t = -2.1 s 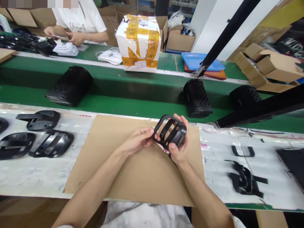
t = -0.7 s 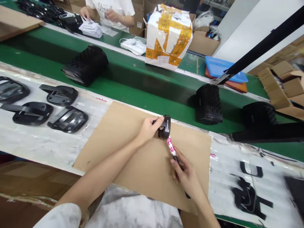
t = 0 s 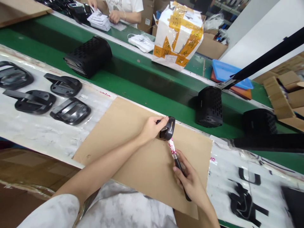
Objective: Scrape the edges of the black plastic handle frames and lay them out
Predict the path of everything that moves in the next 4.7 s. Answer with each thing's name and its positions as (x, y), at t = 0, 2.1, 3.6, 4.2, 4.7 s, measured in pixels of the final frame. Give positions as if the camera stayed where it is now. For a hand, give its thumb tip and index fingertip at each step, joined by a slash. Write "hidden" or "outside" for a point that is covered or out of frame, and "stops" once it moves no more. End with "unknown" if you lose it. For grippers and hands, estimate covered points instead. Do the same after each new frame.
black plastic handle frame: (167, 128) (167, 130) (171, 128) (169, 128) (151, 127)
black-handled tool with white wrapped head: (176, 158) (180, 137) (194, 153) (179, 156) (182, 153)
left hand: (168, 117)/(162, 128) (169, 112)/(169, 120) (174, 122)/(163, 130) (171, 121)/(162, 129) (139, 91)/(134, 116)
right hand: (173, 165)/(175, 150) (173, 145)/(172, 149) (190, 153)/(180, 152) (178, 155)/(172, 155) (187, 159)/(183, 155)

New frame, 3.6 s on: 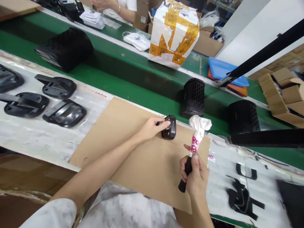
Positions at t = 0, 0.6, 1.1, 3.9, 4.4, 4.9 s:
black plastic handle frame: (169, 127) (167, 128) (148, 127) outside outside outside
black-handled tool with white wrapped head: (193, 152) (178, 156) (181, 152) hidden hidden hidden
left hand: (171, 122)/(161, 130) (169, 121)/(160, 129) (135, 91)/(131, 118) outside outside outside
right hand: (189, 152)/(179, 151) (177, 155)/(171, 154) (185, 158)/(182, 154) unknown

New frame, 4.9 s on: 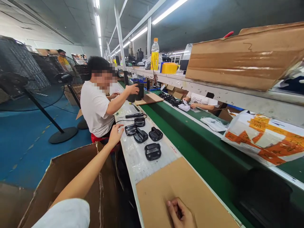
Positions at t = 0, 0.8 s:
open cardboard box of black parts: (74, 187) (77, 208)
left hand: (123, 129)/(123, 127) (130, 201)/(121, 184)

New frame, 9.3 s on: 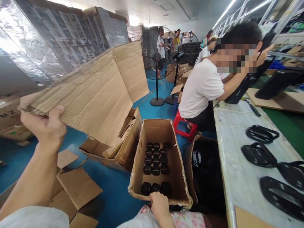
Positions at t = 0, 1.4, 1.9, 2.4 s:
flat creased cardboard sheet: (93, 95) hidden (103, 110) (111, 128)

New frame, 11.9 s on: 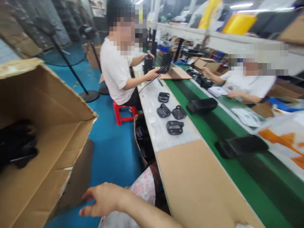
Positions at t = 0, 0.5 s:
right hand: (78, 215)/(81, 199) (127, 195)/(123, 190)

